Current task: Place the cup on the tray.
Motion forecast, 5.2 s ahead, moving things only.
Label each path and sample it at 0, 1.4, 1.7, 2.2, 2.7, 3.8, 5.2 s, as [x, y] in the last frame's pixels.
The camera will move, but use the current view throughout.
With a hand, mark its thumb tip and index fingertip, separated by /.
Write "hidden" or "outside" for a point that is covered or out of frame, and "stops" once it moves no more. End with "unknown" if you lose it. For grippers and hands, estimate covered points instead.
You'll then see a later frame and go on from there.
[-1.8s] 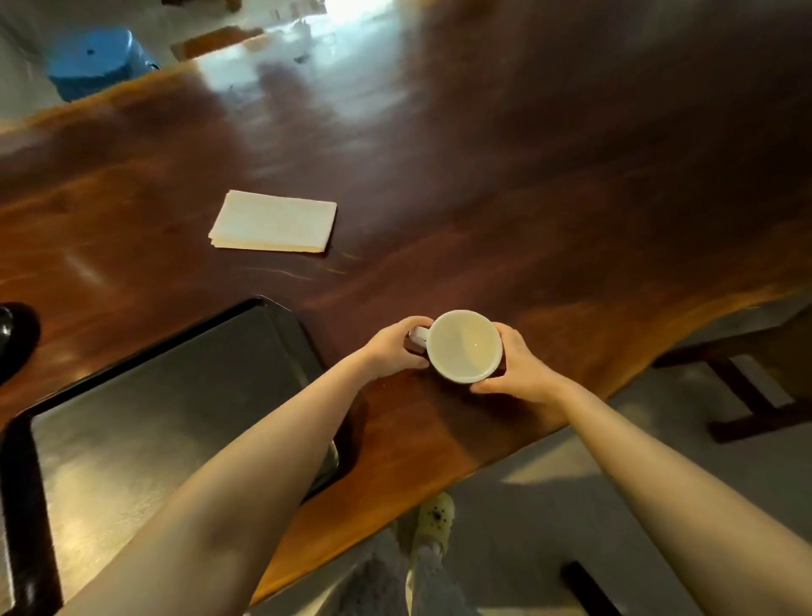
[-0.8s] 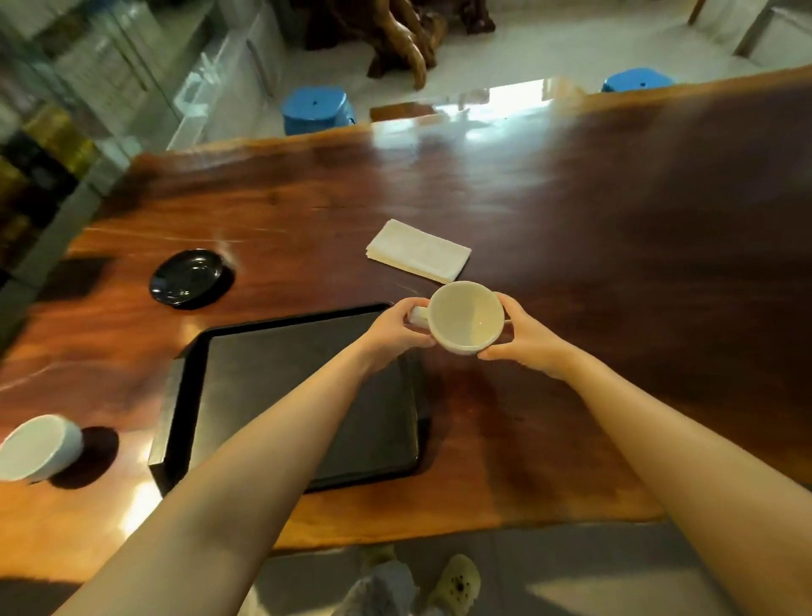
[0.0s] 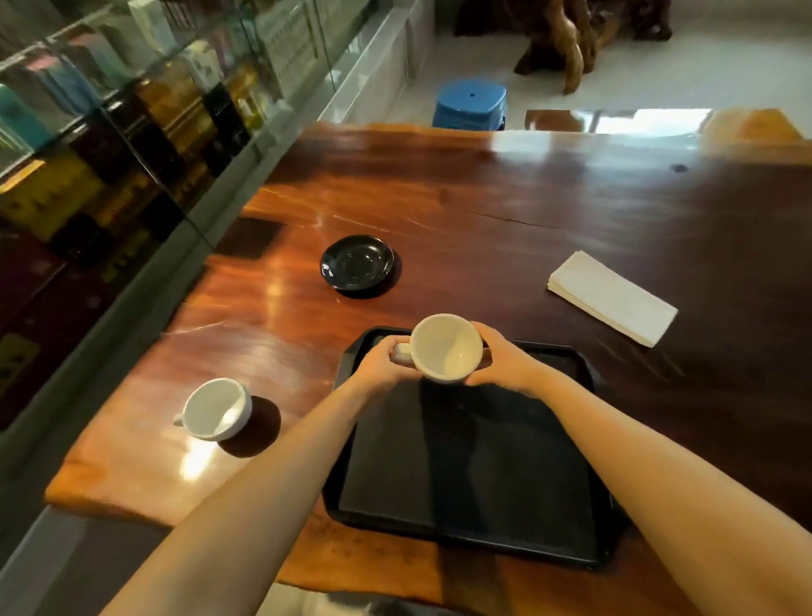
large cream cup: [445, 348] [417, 355] stops
small white cup: [217, 409] [217, 409] [217, 409] [217, 409] [218, 408] [357, 314] [532, 380]
left hand: [426, 378]/[414, 345] [339, 356]/[339, 341] [261, 358]/[267, 346] [131, 407]/[137, 386] [185, 443]/[201, 397] [340, 348]/[346, 301] [524, 408]/[511, 364]
right hand: [463, 385]/[454, 330] [450, 347]/[451, 320] [385, 342]/[391, 320] [253, 372]/[253, 339] [245, 430]/[241, 383] [375, 347]/[362, 293] [559, 408]/[542, 359]

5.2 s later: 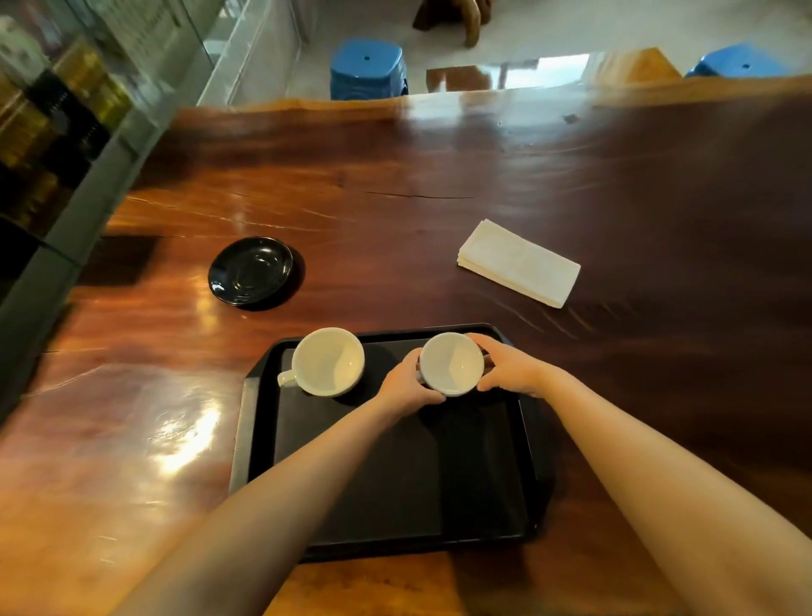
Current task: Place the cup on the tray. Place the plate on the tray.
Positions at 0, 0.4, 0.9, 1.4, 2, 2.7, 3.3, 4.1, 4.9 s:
small black plate: [250, 271] [250, 271] [250, 271] [250, 271] [254, 272] [259, 267] [282, 245] [436, 451] [452, 460]
left hand: [446, 397]/[430, 352] [424, 376]/[404, 338] [305, 307]/[304, 305] [190, 261]/[197, 264] [215, 280]/[213, 280] [226, 278]/[227, 271] [235, 259]/[239, 243] [384, 456]/[387, 430] [412, 467]/[410, 435]
right hand: [479, 390]/[458, 341] [488, 362]/[471, 316] [393, 302]/[391, 280] [267, 253]/[276, 243] [287, 262]/[290, 249] [297, 255]/[290, 243] [329, 238]/[321, 214] [496, 458]/[477, 415] [502, 449]/[491, 421]

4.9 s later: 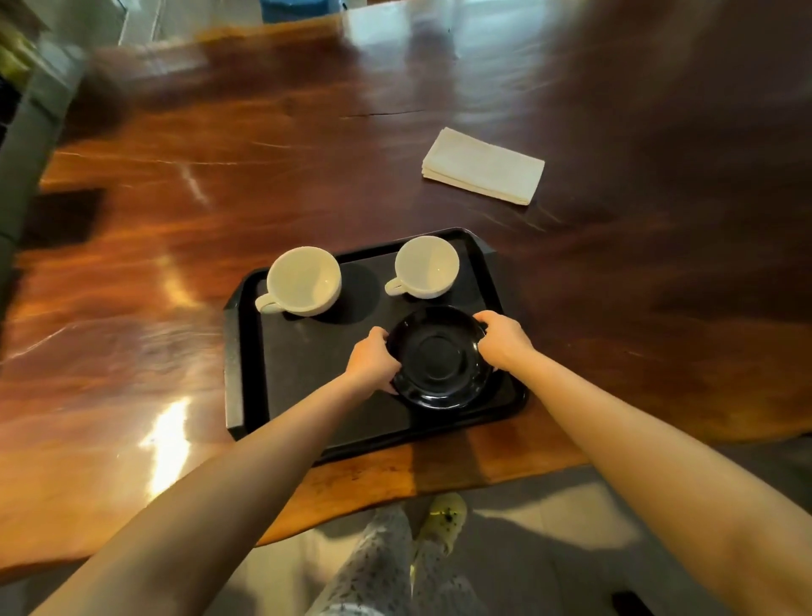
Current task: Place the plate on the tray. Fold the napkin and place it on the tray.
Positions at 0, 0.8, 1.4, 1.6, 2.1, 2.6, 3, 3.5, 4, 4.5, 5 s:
white napkin: [483, 166] [483, 166] [483, 166] [483, 166] [475, 178] [508, 200] [505, 211] [503, 216] [507, 208] [520, 189] [510, 193]
left hand: [401, 369]/[396, 342] [409, 292]/[394, 298] [505, 204]/[492, 205] [519, 197]/[501, 190] [486, 180]/[474, 182] [506, 208]/[498, 170] [524, 225]/[489, 223] [524, 233]/[488, 233] [517, 246]/[503, 216] [534, 187]/[534, 187] [498, 153]/[484, 154]
right hand: [484, 339]/[471, 318] [496, 310]/[491, 301] [554, 205]/[543, 195] [562, 202]/[546, 189] [527, 196]/[521, 179] [545, 241]/[526, 201] [508, 204]/[484, 187] [498, 202]/[471, 187] [561, 251]/[523, 210] [557, 196]/[547, 190] [537, 163]/[536, 161]

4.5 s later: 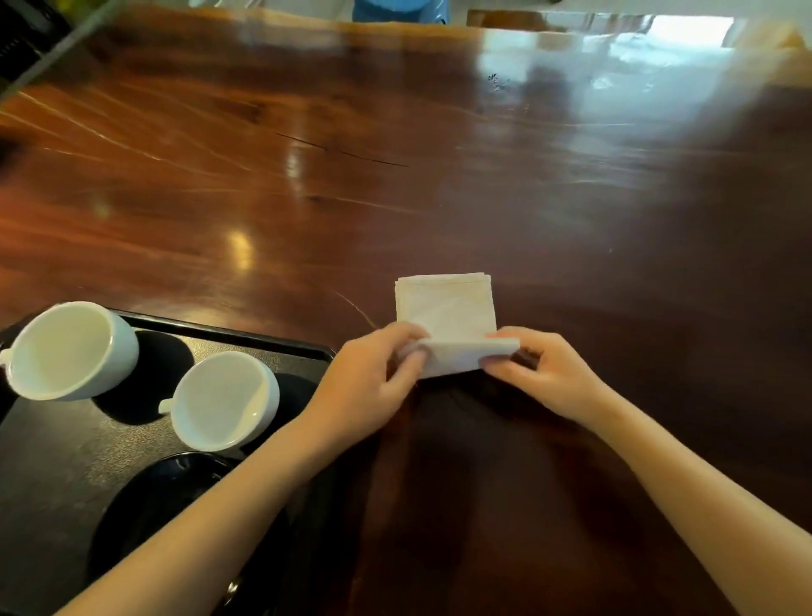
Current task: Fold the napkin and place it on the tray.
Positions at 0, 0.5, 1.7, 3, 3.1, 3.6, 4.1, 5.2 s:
white napkin: [447, 325] [457, 314] [457, 321] [481, 348] [481, 353] [493, 374] [495, 392] [487, 396]
left hand: [422, 349]/[432, 346] [429, 265]/[420, 256] [438, 301]/[423, 255] [492, 315]/[500, 324] [488, 319]/[502, 329] [473, 327]/[489, 334] [462, 324]/[466, 331] [449, 367]/[463, 357]
right hand: [479, 365]/[465, 351] [487, 298]/[492, 292] [463, 360]/[475, 285] [495, 272]/[475, 246] [488, 280]/[471, 256] [512, 315]/[504, 336] [520, 338]/[511, 330] [506, 296]/[473, 319]

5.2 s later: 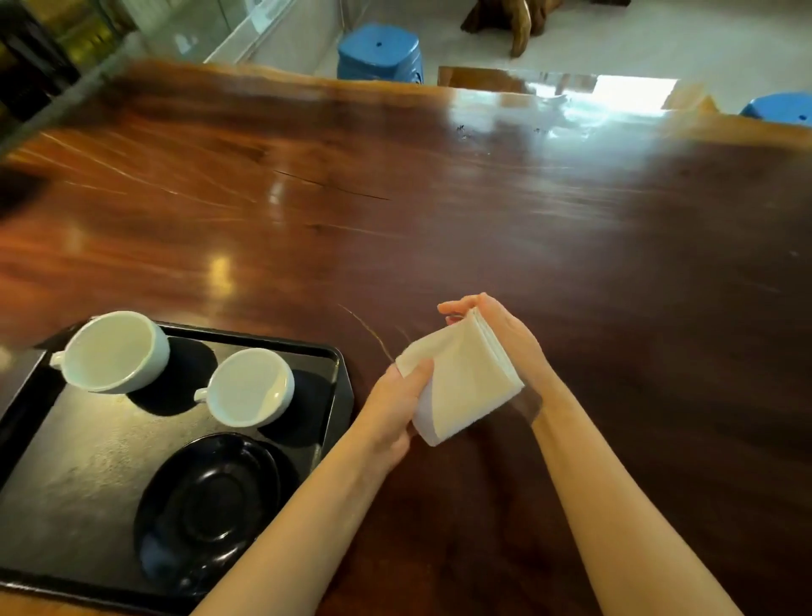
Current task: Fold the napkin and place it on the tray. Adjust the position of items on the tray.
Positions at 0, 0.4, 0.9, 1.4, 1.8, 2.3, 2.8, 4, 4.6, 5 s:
small white cup: [250, 387] [250, 387] [250, 387] [250, 387] [250, 387] [250, 387] [250, 387] [250, 387] [231, 380] [221, 380]
white napkin: [461, 376] [378, 388] [127, 410] outside [54, 490] [52, 490] [54, 489] [43, 491] stops
left hand: [431, 353]/[441, 346] [333, 336]/[335, 324] [112, 335]/[137, 333] outside/[9, 440] [49, 445]/[64, 425] [53, 486]/[67, 435] [63, 478]/[75, 427] [134, 471]/[152, 414] [198, 392]/[200, 356] [158, 448]/[185, 410]
right hand: [471, 297]/[447, 314] [403, 315]/[404, 333] [199, 323]/[187, 368] [83, 418]/[70, 461] [106, 437]/[142, 437] [65, 493]/[112, 439] [59, 495]/[118, 439] [259, 452]/[307, 408] [207, 416]/[268, 370] [276, 458]/[286, 446]

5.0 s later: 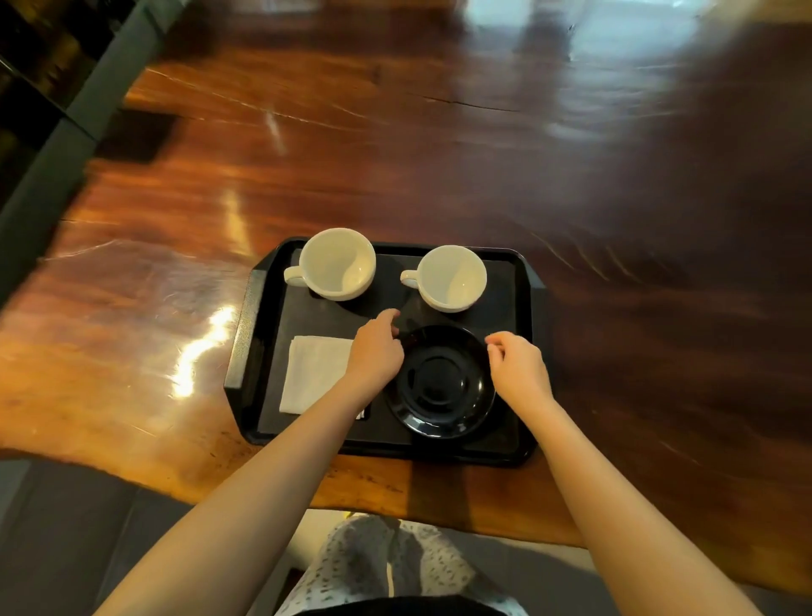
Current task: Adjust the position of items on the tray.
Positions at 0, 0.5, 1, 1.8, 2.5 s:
left hand: [393, 340]/[398, 311] [391, 346]/[405, 330] [298, 308]/[306, 287] [313, 282]/[319, 244] [300, 340]/[301, 297]
right hand: [495, 341]/[489, 334] [491, 339]/[486, 334] [439, 276]/[454, 240] [342, 304]/[373, 261] [351, 351]/[373, 307]

